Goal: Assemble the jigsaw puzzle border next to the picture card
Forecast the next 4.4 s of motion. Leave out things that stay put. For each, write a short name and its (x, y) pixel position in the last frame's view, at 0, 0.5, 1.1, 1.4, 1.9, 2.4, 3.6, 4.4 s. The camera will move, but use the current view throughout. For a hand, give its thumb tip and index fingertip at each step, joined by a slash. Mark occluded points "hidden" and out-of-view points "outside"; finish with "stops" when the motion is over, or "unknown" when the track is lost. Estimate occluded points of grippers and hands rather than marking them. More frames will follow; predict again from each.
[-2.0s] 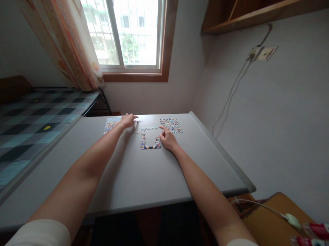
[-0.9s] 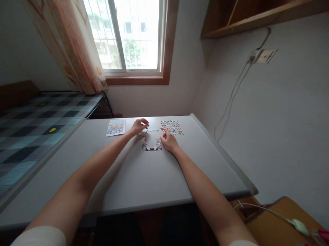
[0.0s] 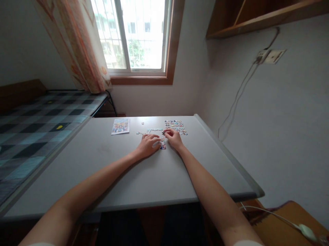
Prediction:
left hand: (160, 144)/(162, 141) (161, 149)/(163, 145) (160, 147)/(161, 140) (159, 145)/(158, 138) (158, 145)/(156, 137) (159, 147)/(157, 139) (162, 151)/(163, 144) (162, 151)/(163, 144)

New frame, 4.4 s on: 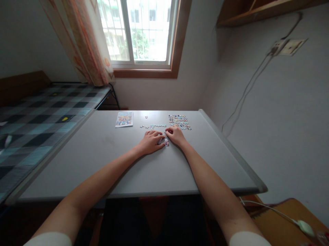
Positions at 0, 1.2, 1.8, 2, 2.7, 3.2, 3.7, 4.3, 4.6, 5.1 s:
small jigsaw piece: (146, 117) (146, 117) (145, 119) (145, 121) (160, 124) (165, 127) (167, 128) (167, 128) (166, 129) (165, 132)
left hand: (165, 145)/(166, 139) (149, 120)/(147, 119) (146, 119)/(145, 118) (146, 120)/(144, 119) (160, 126)/(160, 124) (166, 129)/(166, 128) (164, 139)/(163, 128) (165, 141)/(164, 133) stops

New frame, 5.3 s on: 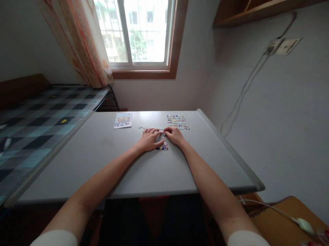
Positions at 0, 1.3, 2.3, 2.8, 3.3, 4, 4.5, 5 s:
small jigsaw piece: (145, 128) (145, 128) (145, 128) (145, 128) (145, 128) (145, 128) (146, 128) (154, 129)
left hand: (164, 142)/(163, 133) (163, 142)/(163, 134) (163, 140)/(164, 136) (150, 130)/(151, 125) (145, 130)/(142, 125) (145, 129)/(144, 128) (146, 129)/(146, 128) (153, 129)/(154, 129)

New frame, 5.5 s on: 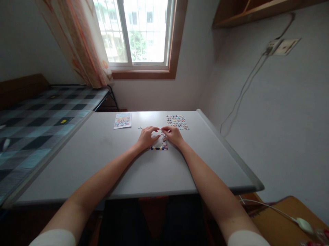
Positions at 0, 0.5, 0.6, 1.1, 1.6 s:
left hand: (160, 136)/(160, 131) (164, 143)/(163, 134) (164, 144)/(163, 135) (161, 138)/(158, 128) (156, 135)/(154, 129)

